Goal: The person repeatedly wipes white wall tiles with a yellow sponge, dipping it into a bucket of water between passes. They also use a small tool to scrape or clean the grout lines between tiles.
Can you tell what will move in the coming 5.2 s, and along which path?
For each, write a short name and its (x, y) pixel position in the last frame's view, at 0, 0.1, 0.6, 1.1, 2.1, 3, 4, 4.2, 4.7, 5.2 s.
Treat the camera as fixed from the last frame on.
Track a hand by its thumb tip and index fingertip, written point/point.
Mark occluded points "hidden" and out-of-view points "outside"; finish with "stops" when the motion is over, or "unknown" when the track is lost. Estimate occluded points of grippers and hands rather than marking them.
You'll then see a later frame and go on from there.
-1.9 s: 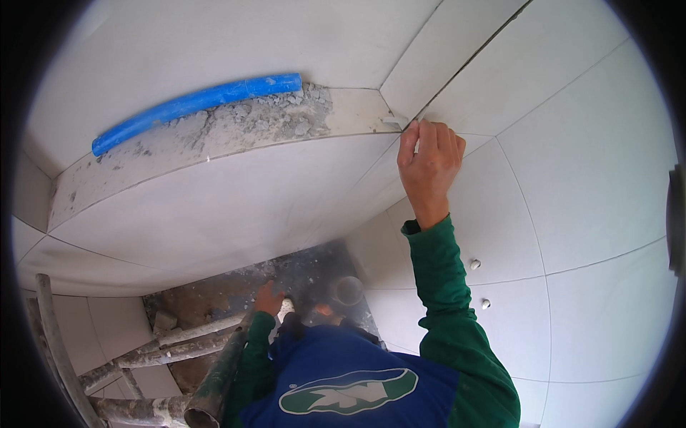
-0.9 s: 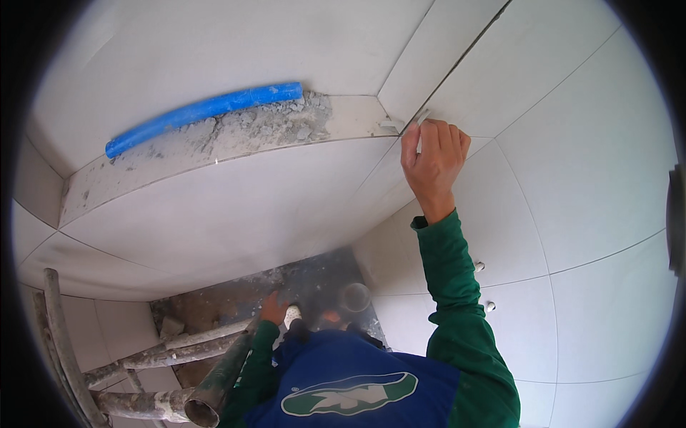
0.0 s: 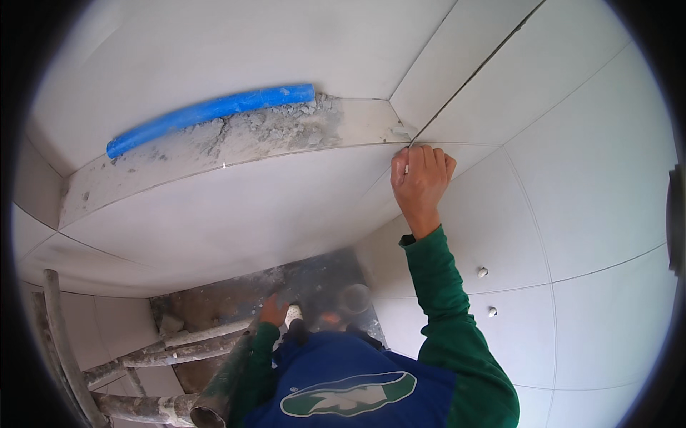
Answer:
small white scraper tool: (407, 160) (411, 166) (405, 154) (434, 145) (436, 122) (439, 117) (530, 18) (529, 18) (458, 92) (403, 147)
right hand: (404, 155)/(404, 160) (408, 160)/(409, 163) (401, 154)/(402, 162) (427, 139)/(432, 148) (429, 126)/(433, 133) (430, 128)/(437, 136) (524, 22)/(530, 41) (523, 27)/(527, 45) (447, 106)/(454, 113) (400, 156)/(405, 160)

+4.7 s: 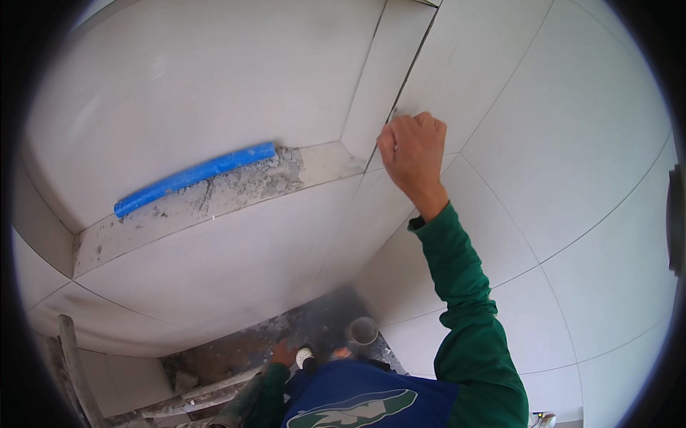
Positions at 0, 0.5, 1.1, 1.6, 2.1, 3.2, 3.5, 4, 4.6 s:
small white scraper tool: (392, 118) (361, 177) (390, 161) (394, 167) (397, 173) hidden hidden hidden hidden
left hand: (296, 347)/(285, 338) (294, 350)/(282, 340) (295, 349)/(284, 341) (312, 337)/(301, 327) (305, 343)/(292, 333) (312, 357)/(302, 351) (338, 358)/(328, 353) (361, 334)/(359, 334) (363, 332)/(360, 335)
right hand: (385, 132)/(392, 137) (360, 186)/(364, 188) (386, 172)/(390, 171) (406, 186)/(407, 181) (383, 158)/(387, 158) (378, 290)/(381, 289) (374, 333)/(376, 333) (361, 326)/(363, 328) (368, 324)/(367, 325)

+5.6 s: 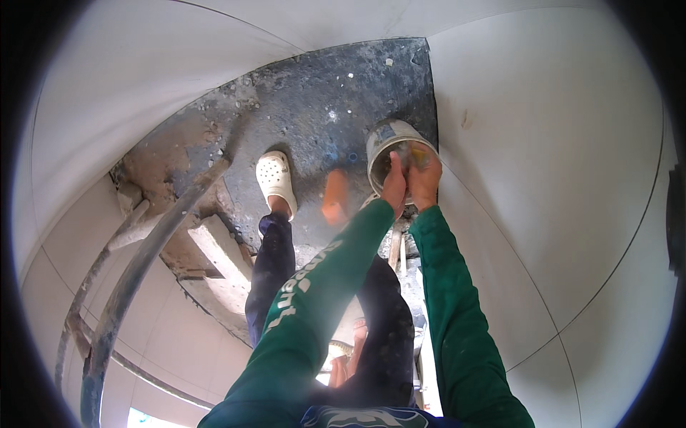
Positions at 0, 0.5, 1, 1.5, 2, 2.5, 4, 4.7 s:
yellow sponge: (417, 157) (412, 160) (388, 283) hidden hidden hidden hidden hidden
left hand: (389, 152)/(410, 158) (392, 151)/(422, 157) (405, 252)/(391, 221) unknown
right hand: (411, 150)/(412, 145) (407, 150)/(405, 161) (413, 325)/(456, 262) unknown

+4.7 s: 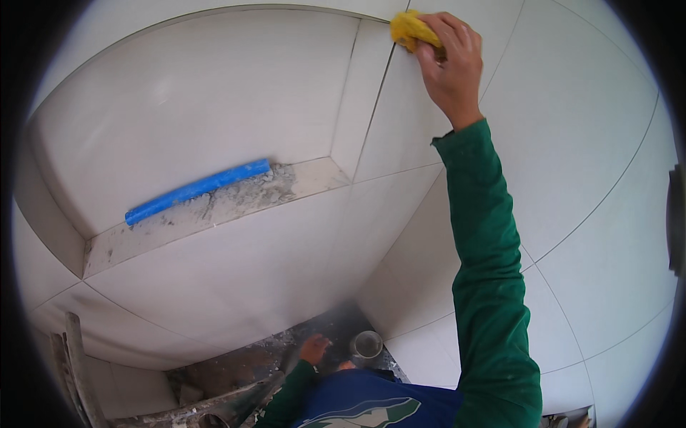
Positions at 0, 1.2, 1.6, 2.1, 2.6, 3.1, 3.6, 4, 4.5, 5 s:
yellow sponge: (413, 31) (357, 51) (317, 81) (319, 80) (321, 78) (221, 31) (264, 27) (271, 26) (329, 34) (301, 26)
left hand: (327, 340)/(322, 337) (326, 343)/(319, 337) (326, 344)/(320, 337) (326, 341)/(323, 335) (319, 353)/(315, 344) (298, 354)/(294, 351) (289, 365)/(287, 360) (285, 362)/(282, 360) (284, 364)/(278, 359) (280, 363)/(271, 357)
right hand: (422, 51)/(421, 29) (382, 63)/(367, 50) (340, 83)/(328, 76) (331, 143)/(330, 140) (327, 81)/(339, 64) (254, 20)/(271, 15) (275, 15)/(277, 13) (299, 18)/(299, 13) (319, 16)/(309, 14) (318, 14)/(312, 13)

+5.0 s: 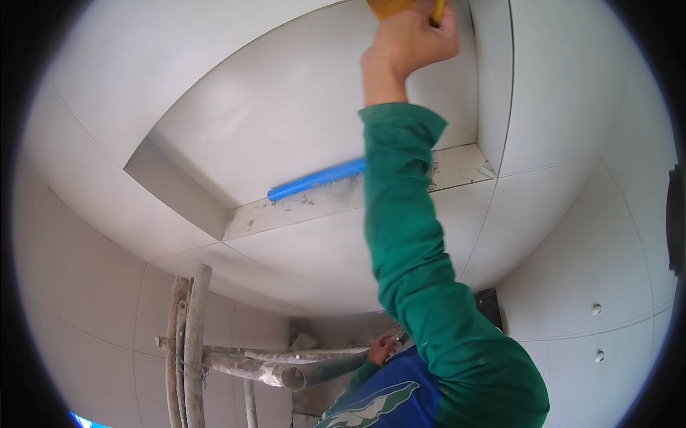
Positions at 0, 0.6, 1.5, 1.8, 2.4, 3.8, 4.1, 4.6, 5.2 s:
yellow sponge: (402, 7) (400, 5) (226, 74) (148, 170) hidden hidden (167, 197) (218, 115) hidden
left hand: (394, 339)/(389, 330) (389, 335)/(386, 332) (396, 333)/(389, 326) (396, 330)/(388, 323) (412, 315)/(407, 306) (408, 316)/(408, 310) (405, 319)/(406, 314) (411, 320)/(407, 312) (414, 326)/(412, 318)
right hand: outside (396, 4)/outside (227, 76)/(231, 70) (150, 150)/(151, 138) (119, 162)/(117, 163) (109, 158)/(107, 159) (167, 220)/(166, 221) (159, 106)/(151, 101) unknown

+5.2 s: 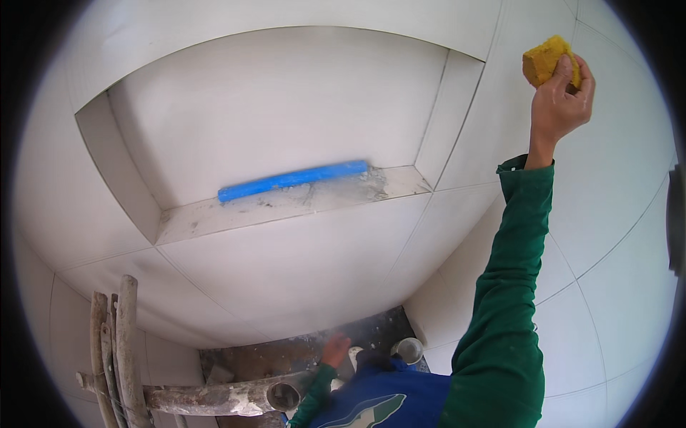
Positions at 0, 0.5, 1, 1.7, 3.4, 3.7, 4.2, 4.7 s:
yellow sponge: (549, 63) (470, 52) (443, 57) (404, 66) (519, 277) (479, 349) (406, 352) (406, 352)
left hand: (348, 340)/(343, 334) (353, 339)/(349, 335) (370, 339)/(363, 330) (387, 342)/(380, 338) (373, 342)/(364, 338) (337, 353)/(332, 349) (361, 342)/(353, 337) (351, 370)/(343, 364)
right hand: (562, 55)/(565, 52) (496, 64)/(496, 53) (505, 54)/(508, 44) (488, 89)/(488, 73) (509, 239)/(507, 227) (505, 311)/(510, 306) (422, 380)/(440, 374) (415, 398)/(414, 401)

